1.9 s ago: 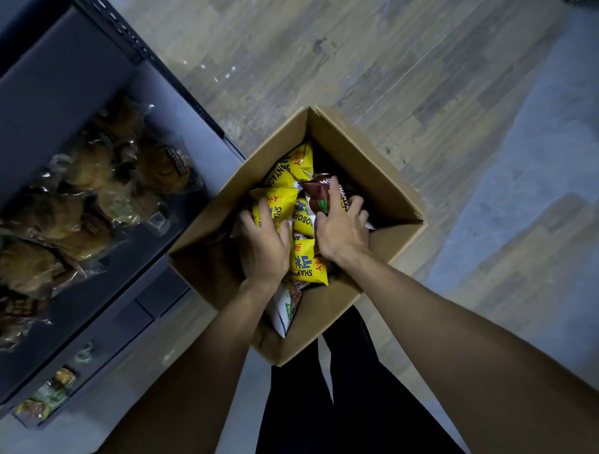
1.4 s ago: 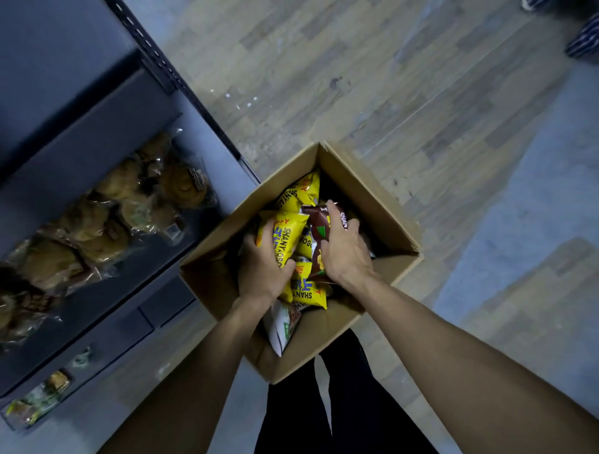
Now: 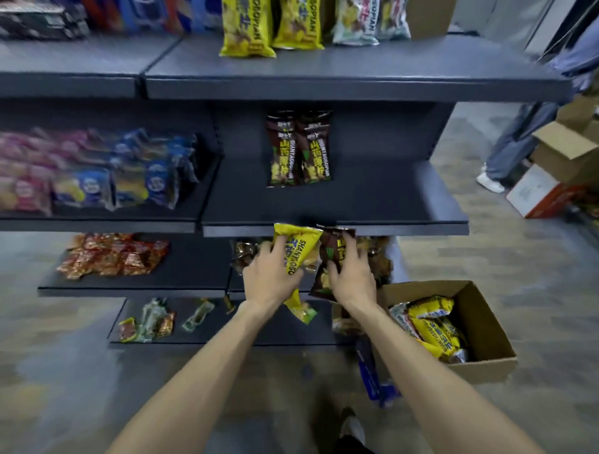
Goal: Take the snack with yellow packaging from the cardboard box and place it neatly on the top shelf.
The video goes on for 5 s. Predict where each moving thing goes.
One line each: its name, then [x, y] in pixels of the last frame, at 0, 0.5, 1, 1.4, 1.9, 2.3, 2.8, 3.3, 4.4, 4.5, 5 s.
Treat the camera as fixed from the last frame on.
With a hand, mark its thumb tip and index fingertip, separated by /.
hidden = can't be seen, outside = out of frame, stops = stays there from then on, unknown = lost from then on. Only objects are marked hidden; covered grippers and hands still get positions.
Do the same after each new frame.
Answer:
yellow snack bag: [296, 257] [278, 213] [246, 196] [229, 196] [235, 190] [254, 187] [297, 141] [308, 14] [303, 0] outside [300, 4]
brown snack bag: [334, 257] [315, 198] [288, 173] [282, 160] [279, 161] [285, 164] stops
left hand: [302, 266]/[285, 238] [283, 223]/[266, 195] [254, 203]/[236, 177] [233, 203]/[214, 182] [238, 194]/[223, 169] [258, 195]/[240, 170] [309, 149]/[281, 112] [321, 14]/outside outside [325, 6]/outside [347, 24]/[338, 6]
right hand: [331, 261]/[344, 232] [319, 201]/[327, 172] [295, 174]/[303, 146] [272, 169]/[286, 149] [267, 175]/[282, 153] [294, 173]/[298, 157] [347, 127]/[349, 98] [351, 56]/[360, 21] [332, 21]/[342, 3] [338, 23]/[347, 4] [361, 36]/[370, 23]

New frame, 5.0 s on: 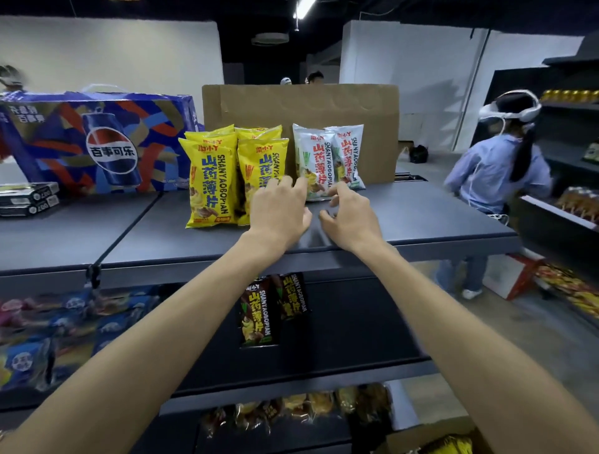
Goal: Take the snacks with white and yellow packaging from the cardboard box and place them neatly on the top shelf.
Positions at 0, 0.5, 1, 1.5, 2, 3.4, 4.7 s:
left hand: [306, 203]/[297, 189] [479, 238]/[465, 230] [510, 450]/[493, 432] outside outside outside outside
right hand: [321, 209]/[327, 197] [504, 242]/[506, 231] [555, 453]/[558, 443] outside outside outside outside

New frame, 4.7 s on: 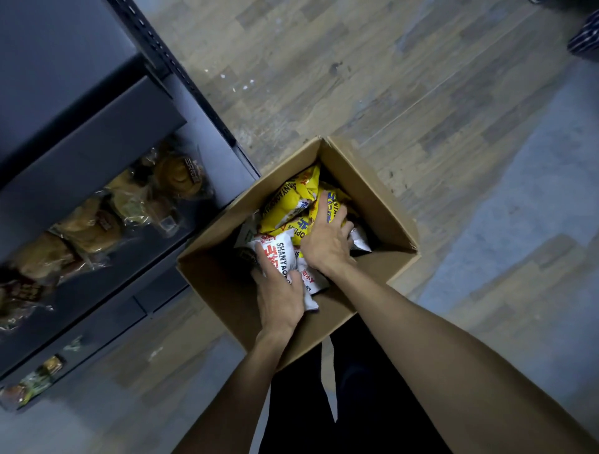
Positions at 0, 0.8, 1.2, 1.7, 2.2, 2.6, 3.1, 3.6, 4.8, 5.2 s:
white snack bag: [283, 265] [275, 241] [281, 276] outside hidden hidden hidden hidden hidden hidden
yellow snack bag: [325, 213] [332, 219] [329, 235] [231, 321] hidden hidden hidden hidden hidden hidden
left hand: [292, 268]/[255, 243] [292, 246]/[263, 226] [290, 276]/[255, 243] [169, 408]/[102, 369] unknown
right hand: [305, 240]/[327, 194] [326, 248]/[340, 208] [324, 257]/[334, 220] [229, 367]/[223, 306] unknown

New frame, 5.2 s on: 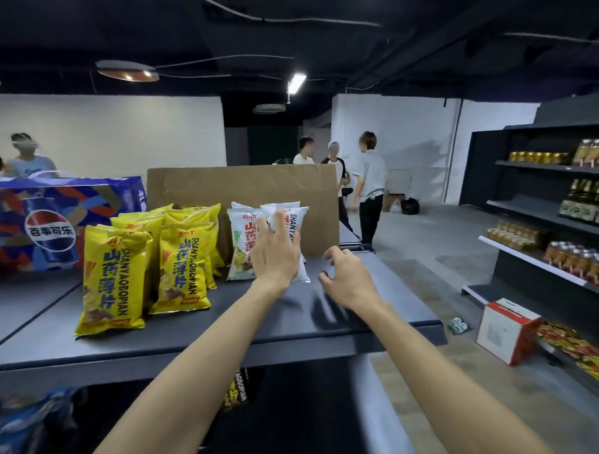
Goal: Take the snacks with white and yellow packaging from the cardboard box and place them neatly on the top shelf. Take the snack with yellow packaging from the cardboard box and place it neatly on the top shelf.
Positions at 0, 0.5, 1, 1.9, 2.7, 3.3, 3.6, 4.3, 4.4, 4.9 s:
left hand: [296, 227]/[279, 215] [298, 232]/[281, 209] [310, 256]/[291, 223] [367, 435]/[352, 433] outside outside outside outside outside outside
right hand: [321, 271]/[325, 257] [315, 261]/[315, 250] [320, 272]/[323, 260] [397, 453]/[406, 429] outside outside outside outside outside outside

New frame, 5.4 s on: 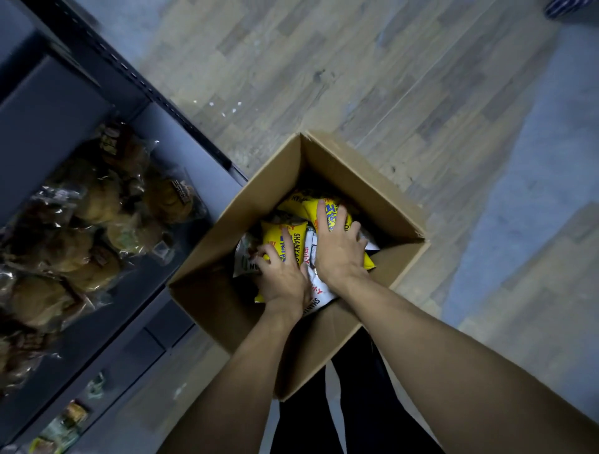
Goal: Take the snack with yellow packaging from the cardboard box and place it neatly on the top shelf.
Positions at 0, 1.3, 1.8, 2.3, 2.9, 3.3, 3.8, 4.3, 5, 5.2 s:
yellow snack bag: [283, 251] outside hidden hidden hidden hidden hidden hidden hidden hidden
yellow snack bag: [332, 223] [119, 425] hidden hidden hidden hidden hidden hidden hidden hidden
left hand: [304, 260]/[281, 229] outside unknown
right hand: [323, 256]/[327, 201] outside unknown

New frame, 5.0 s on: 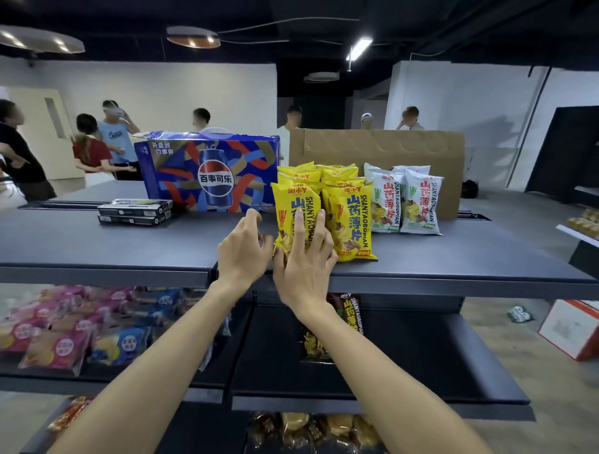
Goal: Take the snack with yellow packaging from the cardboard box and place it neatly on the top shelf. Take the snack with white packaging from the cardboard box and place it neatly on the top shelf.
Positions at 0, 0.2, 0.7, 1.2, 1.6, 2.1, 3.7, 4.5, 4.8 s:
yellow snack bag: [297, 218] [297, 222] [295, 234] [295, 234] [295, 234] hidden hidden hidden hidden
left hand: [265, 233]/[259, 223] [265, 240]/[258, 229] [292, 245]/[284, 235] [502, 304]/[494, 306] outside/[586, 358] outside outside outside outside
right hand: [280, 247]/[303, 213] [278, 251]/[305, 217] [332, 266]/[346, 239] [528, 307]/[530, 293] outside outside outside outside outside

